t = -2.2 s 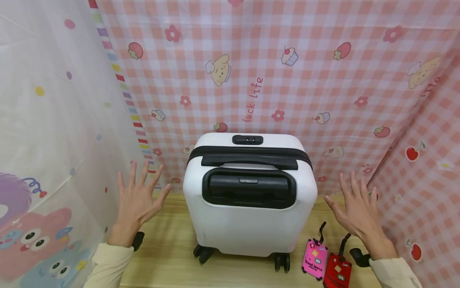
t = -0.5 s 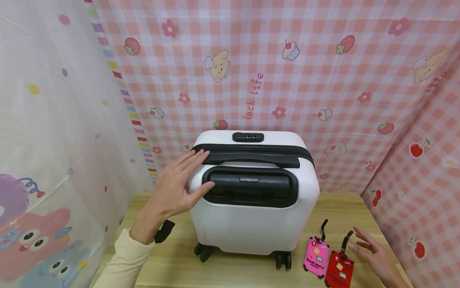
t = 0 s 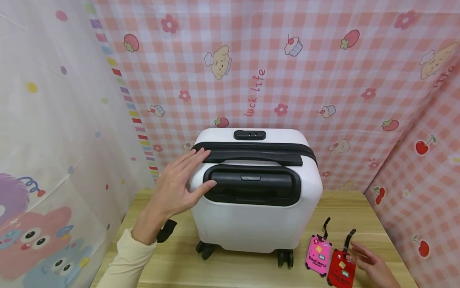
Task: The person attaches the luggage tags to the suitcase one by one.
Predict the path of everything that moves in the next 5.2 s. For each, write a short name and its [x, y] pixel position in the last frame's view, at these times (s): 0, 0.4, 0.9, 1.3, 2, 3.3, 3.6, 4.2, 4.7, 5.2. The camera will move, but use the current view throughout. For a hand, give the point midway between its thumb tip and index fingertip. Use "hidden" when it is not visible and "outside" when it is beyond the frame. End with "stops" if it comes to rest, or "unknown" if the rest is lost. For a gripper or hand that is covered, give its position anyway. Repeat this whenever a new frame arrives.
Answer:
red luggage tag: [341, 270] [341, 270] [341, 269] [343, 269] [345, 267] [346, 233] [345, 227] [345, 214] [330, 209] [301, 212]
right hand: [342, 242] [337, 250] [335, 248] [338, 248] [343, 245] [345, 211] [344, 205] [346, 190] [331, 184] [300, 183]

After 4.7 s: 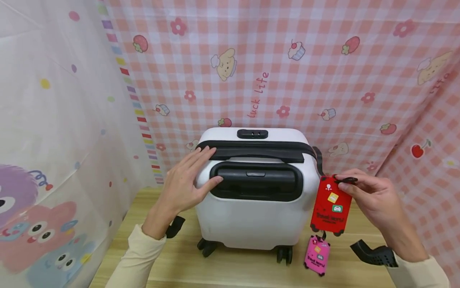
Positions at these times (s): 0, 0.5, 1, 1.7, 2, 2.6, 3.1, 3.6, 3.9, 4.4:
red luggage tag: [331, 206] [304, 206] [289, 211] [274, 207] [268, 204] [262, 202] [259, 197] stops
left hand: [217, 164] [218, 163] [218, 163] [219, 163] [225, 155] [243, 153] [243, 154] [243, 154] [244, 155] [242, 150]
right hand: [332, 183] [303, 181] [284, 184] [263, 177] [257, 174] [249, 173] [247, 168] stops

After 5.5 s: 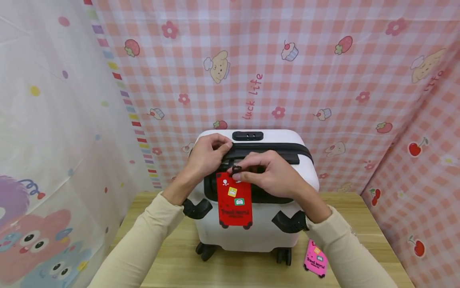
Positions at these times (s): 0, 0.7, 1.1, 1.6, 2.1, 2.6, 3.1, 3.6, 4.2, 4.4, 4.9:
red luggage tag: [234, 199] [232, 193] [227, 190] [220, 187] [221, 188] [222, 188] [221, 188] [221, 189] [225, 187] stops
left hand: [231, 145] [227, 135] [228, 134] [227, 137] [225, 143] [230, 147] [230, 149] [229, 149] [227, 149] [229, 151] [230, 153]
right hand: [232, 175] [231, 169] [228, 165] [229, 159] [233, 154] [234, 153] [232, 153] [232, 154] stops

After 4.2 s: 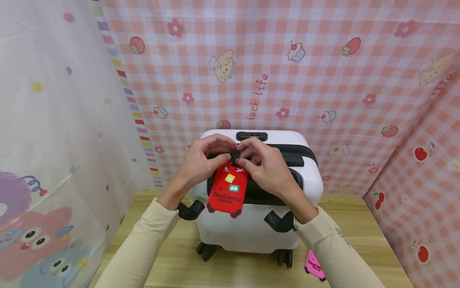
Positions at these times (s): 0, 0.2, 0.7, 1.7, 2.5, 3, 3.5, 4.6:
left hand: [231, 150] [233, 151] [234, 153] [233, 159] [235, 156] [234, 155] stops

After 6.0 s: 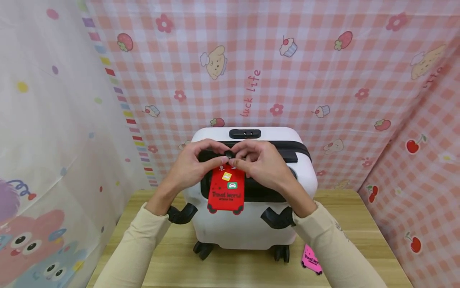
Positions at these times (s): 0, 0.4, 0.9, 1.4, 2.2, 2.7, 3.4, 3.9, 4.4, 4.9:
left hand: [227, 155] [227, 155] [227, 154] [227, 154] [226, 154] [227, 153] [207, 168] [207, 172] stops
right hand: [231, 157] [230, 156] [231, 156] [230, 156] [229, 155] [230, 155] [230, 152] [232, 152] [261, 148] [314, 153]

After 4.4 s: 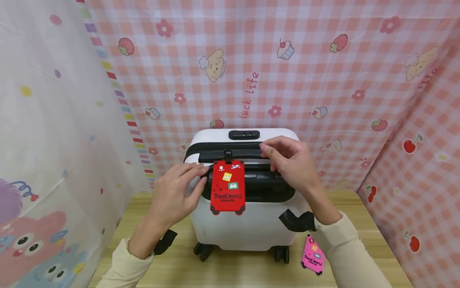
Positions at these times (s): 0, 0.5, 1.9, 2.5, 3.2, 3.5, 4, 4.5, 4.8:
pink luggage tag: [313, 255] [313, 255] [313, 255] [313, 255] [313, 253] [310, 253] [309, 256] [310, 258] [305, 261]
right hand: [259, 148] [311, 154] [324, 227] [317, 235] [312, 233] stops

